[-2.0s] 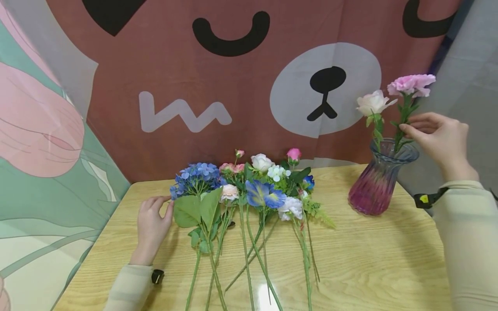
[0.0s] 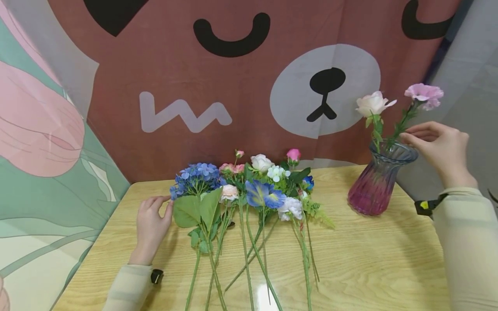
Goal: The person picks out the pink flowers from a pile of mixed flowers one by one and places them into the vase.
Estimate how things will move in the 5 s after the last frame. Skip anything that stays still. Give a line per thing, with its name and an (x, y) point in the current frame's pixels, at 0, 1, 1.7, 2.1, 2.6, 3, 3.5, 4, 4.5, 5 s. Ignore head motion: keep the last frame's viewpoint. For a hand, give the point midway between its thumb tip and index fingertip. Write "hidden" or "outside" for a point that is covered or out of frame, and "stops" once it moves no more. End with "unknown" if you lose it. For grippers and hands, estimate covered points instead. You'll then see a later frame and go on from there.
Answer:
left hand: (172, 200) (174, 192) (195, 181) (219, 179) (253, 183) (278, 195) (293, 205) (294, 217) stops
right hand: (408, 136) (408, 127) (382, 134) (370, 140) (361, 143) (343, 152) (329, 159) stops

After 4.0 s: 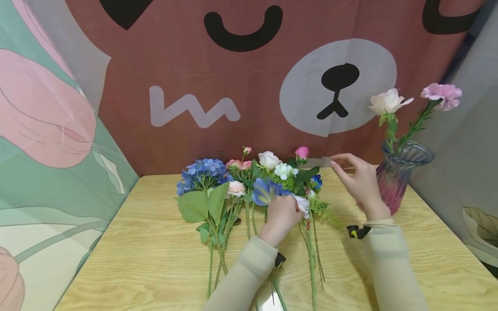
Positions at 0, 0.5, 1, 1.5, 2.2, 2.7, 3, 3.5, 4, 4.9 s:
pale pink peony with bud: (301, 217) (301, 217) (302, 218) (304, 209) (305, 193) (299, 182) (295, 175) (292, 168) (292, 159) (280, 154)
left hand: (301, 217) (302, 218) (300, 220) (298, 215) (305, 196) (300, 184) (295, 177) (292, 169) (293, 160) (283, 155)
right hand: (335, 162) (336, 161) (338, 160) (340, 159) (343, 158) (343, 158) (340, 158) (329, 158) (320, 159) (300, 167)

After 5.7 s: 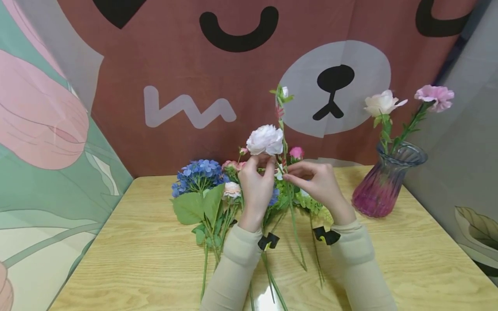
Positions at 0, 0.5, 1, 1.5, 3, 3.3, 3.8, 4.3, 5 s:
pale pink peony with bud: (273, 156) (274, 156) (286, 151) (306, 143) (350, 136) (353, 136) (355, 134) (371, 111) (419, 73)
left hand: (276, 157) (275, 156) (259, 154) (238, 152) (181, 174) (172, 179) (159, 177) stops
right hand: (288, 175) (289, 175) (299, 171) (315, 163) (349, 155) (351, 154) (353, 151) (369, 129) (409, 99)

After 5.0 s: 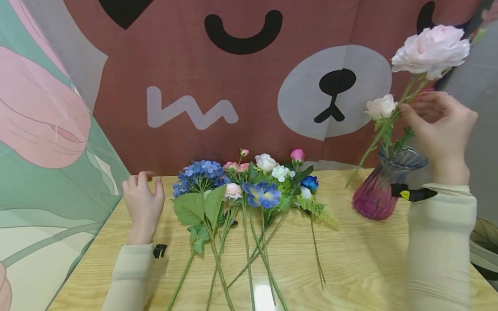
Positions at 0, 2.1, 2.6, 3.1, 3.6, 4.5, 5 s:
pale pink peony with bud: (420, 78) hidden (478, 59) (459, 74) (442, 88) (424, 106) (416, 113)

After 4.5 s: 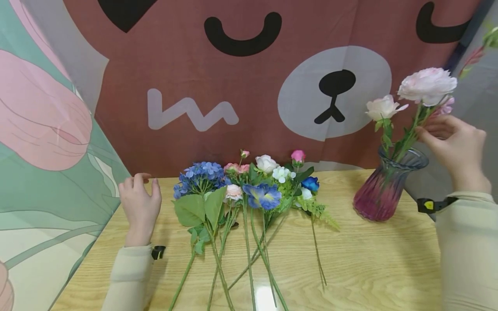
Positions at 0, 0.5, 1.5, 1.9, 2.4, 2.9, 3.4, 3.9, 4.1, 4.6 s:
pale pink peony with bud: (424, 106) (416, 113) (412, 123) (411, 122) (413, 121) (414, 122) (412, 121) stops
left hand: (153, 179) (152, 179) (151, 179) (151, 180) (151, 180) (151, 180) (149, 180) (151, 176) (155, 173) (169, 166)
right hand: (427, 127) (421, 133) (412, 143) (416, 138) (417, 138) (420, 137) (422, 137) (444, 125) (443, 125) (407, 132)

